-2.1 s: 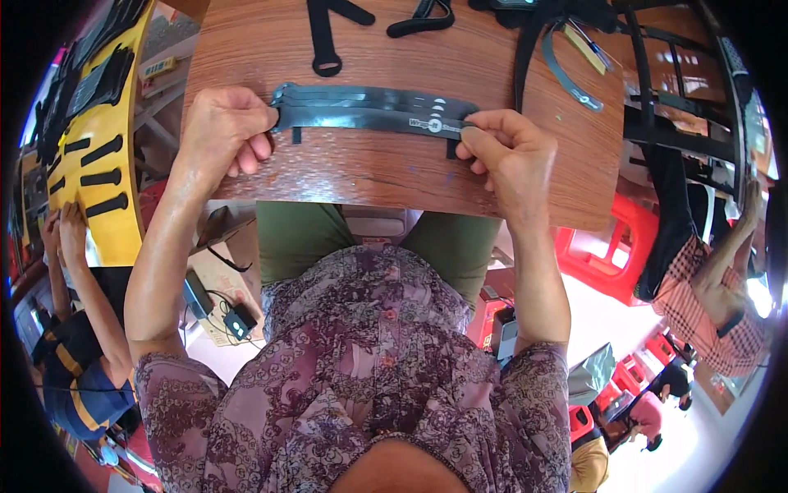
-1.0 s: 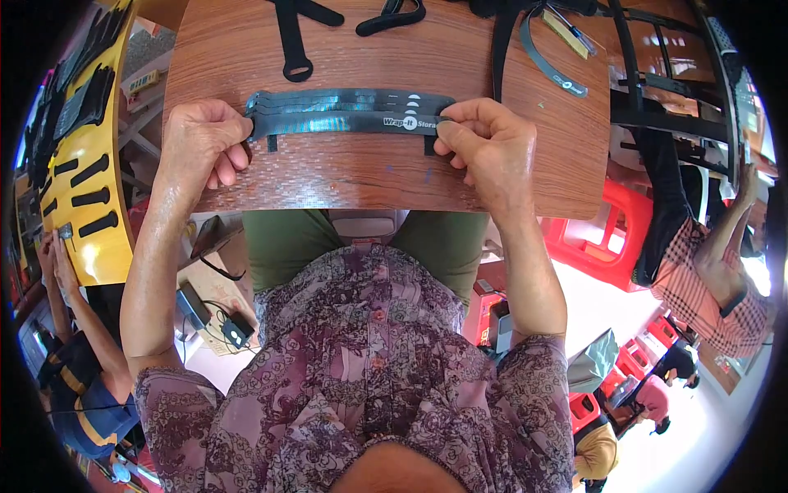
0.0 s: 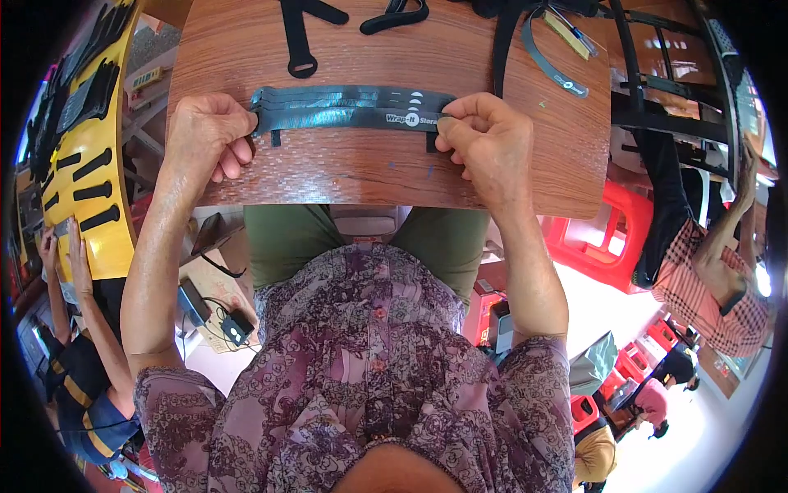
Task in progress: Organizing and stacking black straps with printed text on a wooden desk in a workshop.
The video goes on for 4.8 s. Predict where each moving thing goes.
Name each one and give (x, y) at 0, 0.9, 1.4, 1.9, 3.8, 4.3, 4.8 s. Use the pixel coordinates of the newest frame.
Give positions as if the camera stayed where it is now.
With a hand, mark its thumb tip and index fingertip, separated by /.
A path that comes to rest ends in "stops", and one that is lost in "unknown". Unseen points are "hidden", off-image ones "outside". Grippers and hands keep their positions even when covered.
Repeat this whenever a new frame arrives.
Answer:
left hand: (251, 116)/(249, 129) (254, 119)/(253, 132) (258, 118)/(245, 122) (254, 118)/(243, 122) (443, 235)/(467, 220) (465, 228)/(487, 217) (463, 112)/(477, 98)
right hand: (448, 122)/(447, 118) (449, 120)/(450, 117) (453, 122)/(455, 116) (450, 116)/(461, 110) unknown

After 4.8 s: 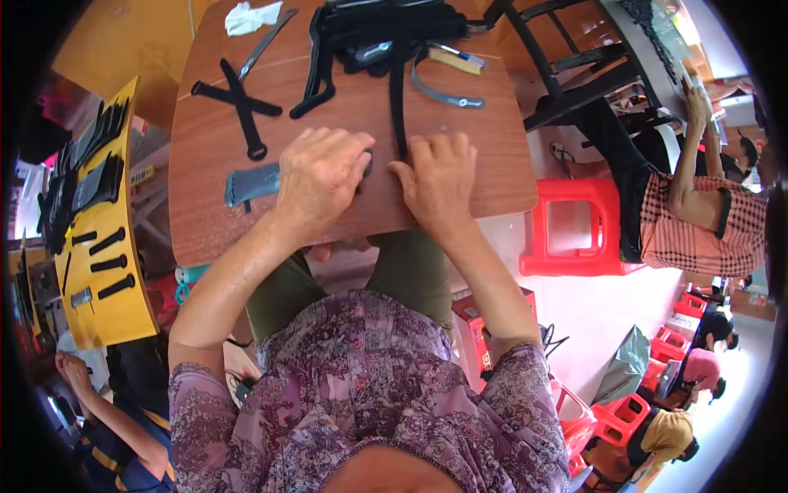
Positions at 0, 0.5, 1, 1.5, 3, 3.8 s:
black strap with white logo: (396, 89) (399, 82) (423, 87) (575, 105) (296, 221) (296, 190)
left hand: (362, 155)/(366, 141) (369, 61)/(397, 36) (366, 48)/(379, 24) (365, 40)/(373, 18) (231, 243)/(231, 251) (230, 205)/(232, 210)
right hand: (404, 161)/(413, 144) (427, 150)/(429, 144) (465, 149)/(470, 152) (615, 185)/(614, 180) (380, 194)/(385, 198) (375, 168)/(379, 175)

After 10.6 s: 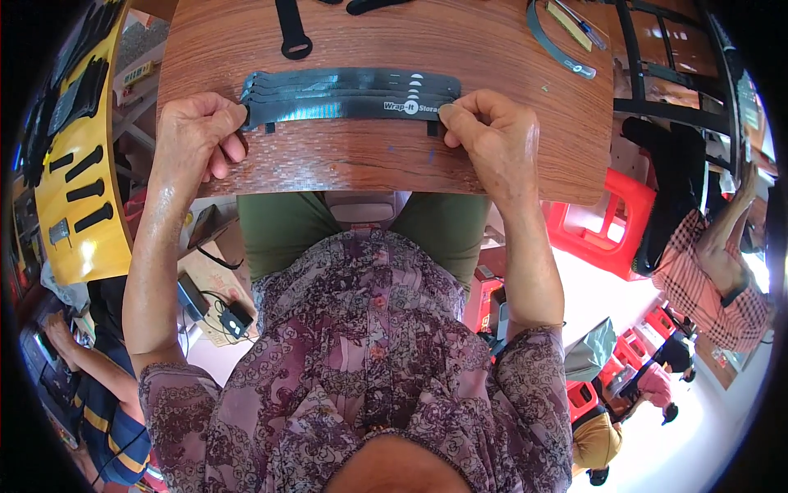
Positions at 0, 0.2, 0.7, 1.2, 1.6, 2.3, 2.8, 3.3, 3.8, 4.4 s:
left hand: (238, 107)/(244, 121) (239, 108)/(244, 122) (241, 108)/(245, 122) (239, 109)/(244, 123) (238, 109)/(244, 123) (239, 107)/(244, 123) (251, 108)/(251, 124) (228, 102)/(232, 112) (232, 100)/(236, 86) (243, 134)/(247, 92)
right hand: (452, 109)/(452, 121) (449, 112)/(451, 118) (448, 113)/(452, 120) (452, 113)/(453, 122) (454, 117)/(452, 125) (452, 114)/(461, 125) (456, 113)/(470, 129) (453, 110)/(468, 127) (456, 109)/(471, 128) (468, 114)/(468, 117)

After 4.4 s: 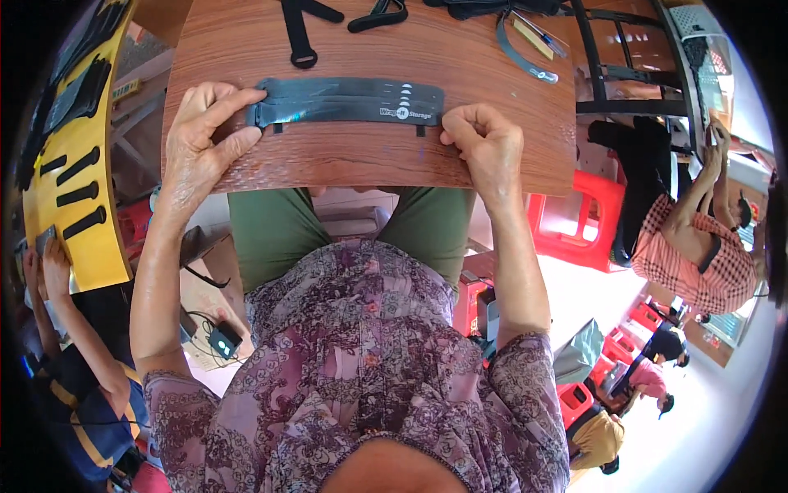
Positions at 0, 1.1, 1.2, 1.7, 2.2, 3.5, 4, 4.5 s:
left hand: (251, 137)/(257, 98) (259, 141)/(263, 99) (262, 142)/(264, 98) (262, 139)/(261, 92) (262, 131)/(260, 95) (256, 130)/(257, 98) (248, 129)/(252, 106) (300, 183)/(294, 111)

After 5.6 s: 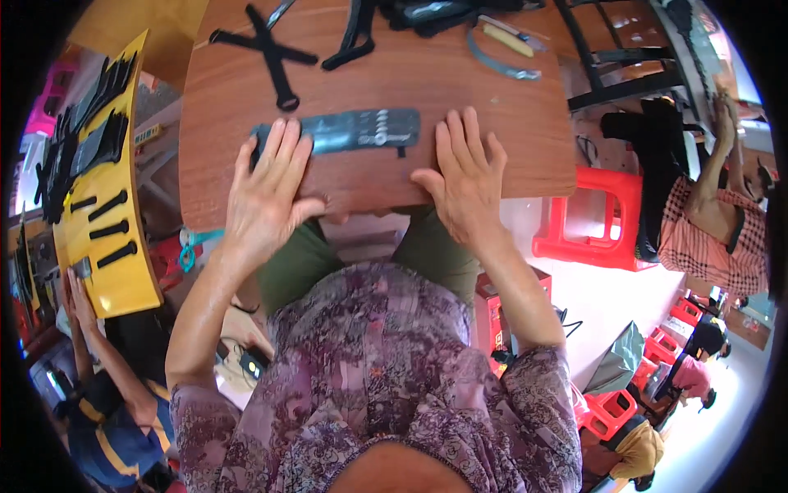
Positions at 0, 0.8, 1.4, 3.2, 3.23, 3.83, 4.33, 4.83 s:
curled black strap with white logo: (485, 60) (485, 60) (479, 52) (496, 106) (510, 125) (526, 148) (504, 150) (491, 157)
left hand: (326, 206)/(313, 135) (443, 375)/(462, 356) (435, 31)/outside (506, 106)/(530, 77) (510, 143)/(538, 118) (525, 173)/(523, 156) (502, 159)/(516, 137) (499, 159)/(508, 137)
right hand: (417, 178)/(443, 130) (500, 96)/(506, 77) (495, 82)/(495, 78) (509, 130)/(512, 130) (509, 133)/(511, 132) (517, 175)/(513, 173) (479, 169)/(480, 168) (480, 157)/(488, 153)

